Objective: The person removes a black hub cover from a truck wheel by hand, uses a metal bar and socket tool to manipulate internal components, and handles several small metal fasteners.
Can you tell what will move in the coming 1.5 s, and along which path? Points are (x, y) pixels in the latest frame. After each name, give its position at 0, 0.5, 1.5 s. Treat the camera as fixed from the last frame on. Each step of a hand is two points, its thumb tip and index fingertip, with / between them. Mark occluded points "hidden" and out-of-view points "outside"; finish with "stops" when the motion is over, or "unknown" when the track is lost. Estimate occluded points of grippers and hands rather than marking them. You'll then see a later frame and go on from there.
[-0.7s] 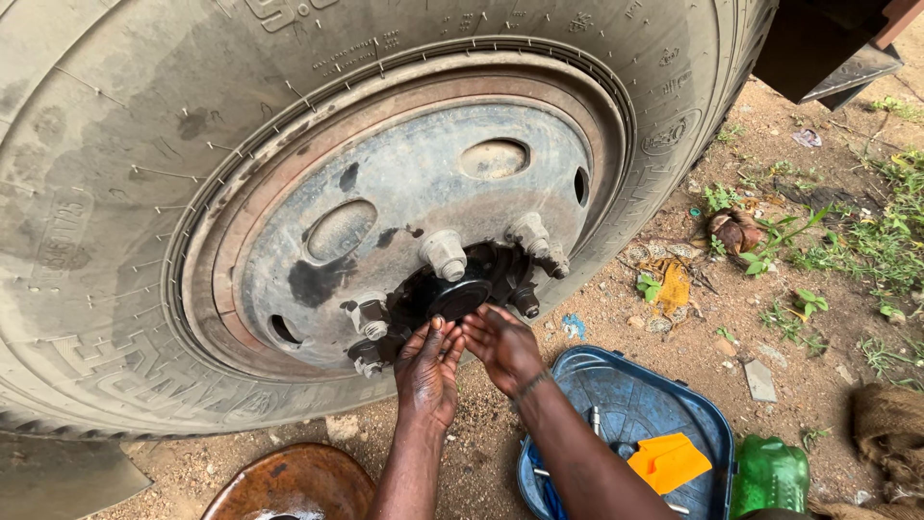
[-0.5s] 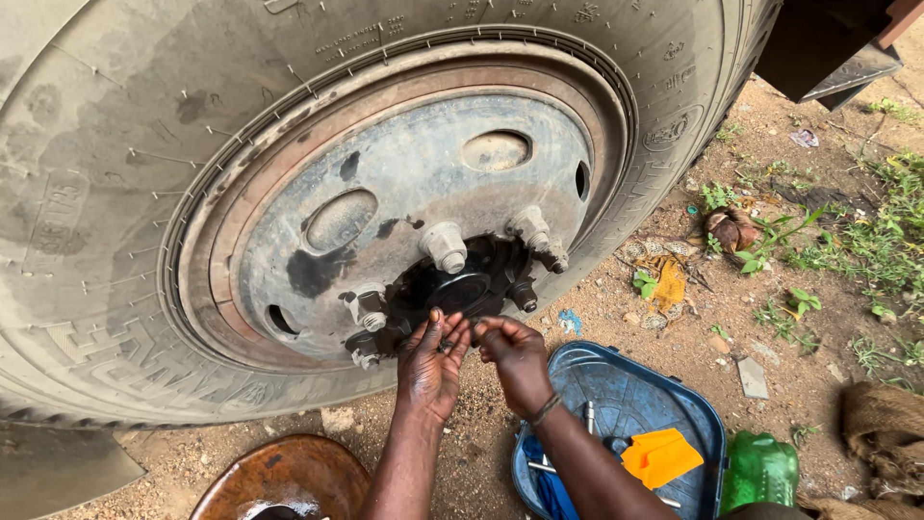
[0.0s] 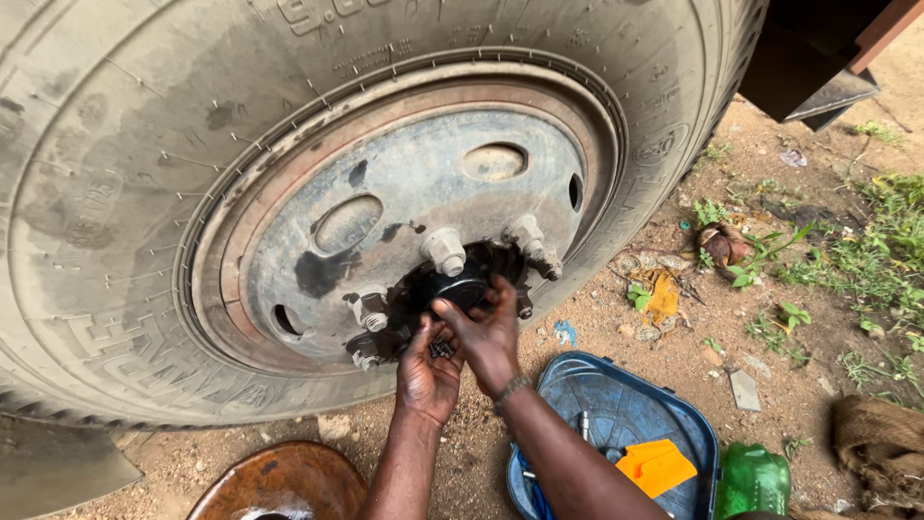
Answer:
black round hub cover: (461, 295) (465, 305) (528, 394)
left hand: (422, 321)/(441, 325) (430, 327)/(442, 330) (491, 412)/(512, 395)
right hand: (441, 307)/(494, 281) (449, 311)/(492, 291) (515, 453)/(534, 388)

